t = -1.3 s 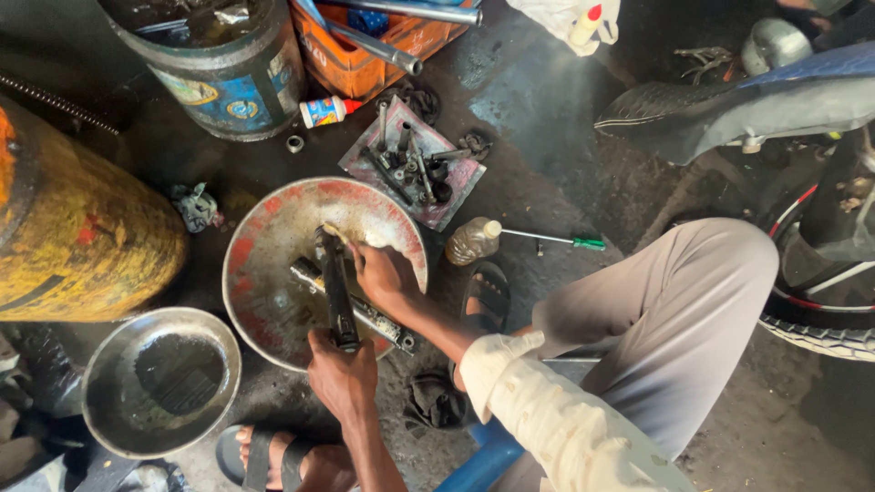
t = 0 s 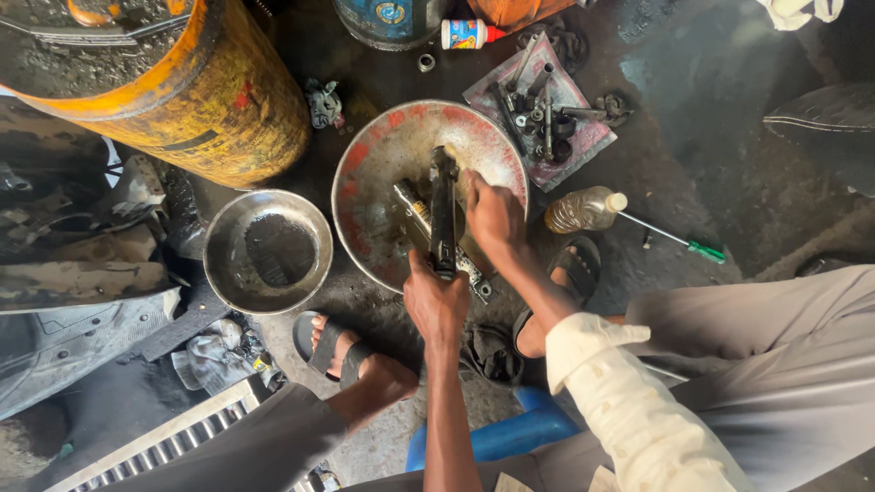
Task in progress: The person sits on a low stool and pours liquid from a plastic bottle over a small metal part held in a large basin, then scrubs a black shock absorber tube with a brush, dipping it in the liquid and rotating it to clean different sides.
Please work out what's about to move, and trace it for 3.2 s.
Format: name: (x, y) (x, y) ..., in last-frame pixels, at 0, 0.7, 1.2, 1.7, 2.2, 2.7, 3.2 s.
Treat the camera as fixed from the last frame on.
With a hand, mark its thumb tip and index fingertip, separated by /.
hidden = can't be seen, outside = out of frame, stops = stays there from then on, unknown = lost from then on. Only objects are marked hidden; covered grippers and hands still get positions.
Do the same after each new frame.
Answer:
black shock absorber tube: (442, 217) (439, 206) (479, 201) (470, 205) (410, 232) (402, 222) (452, 207)
small scrubbing brush: (462, 172) (453, 182) (496, 133) (518, 176) (445, 206) (488, 201) (490, 162)
left hand: (455, 277)/(429, 257) (456, 273)/(431, 253) (486, 267)/(461, 244) (485, 281)/(438, 247) (424, 274)/(393, 263) (417, 267)/(403, 256) (455, 262)/(453, 259)
right hand: (474, 185)/(470, 171) (468, 204)/(466, 192) (504, 161)/(504, 148) (507, 188)/(505, 180) (448, 208)/(451, 209) (485, 209)/(481, 202) (512, 177)/(505, 162)

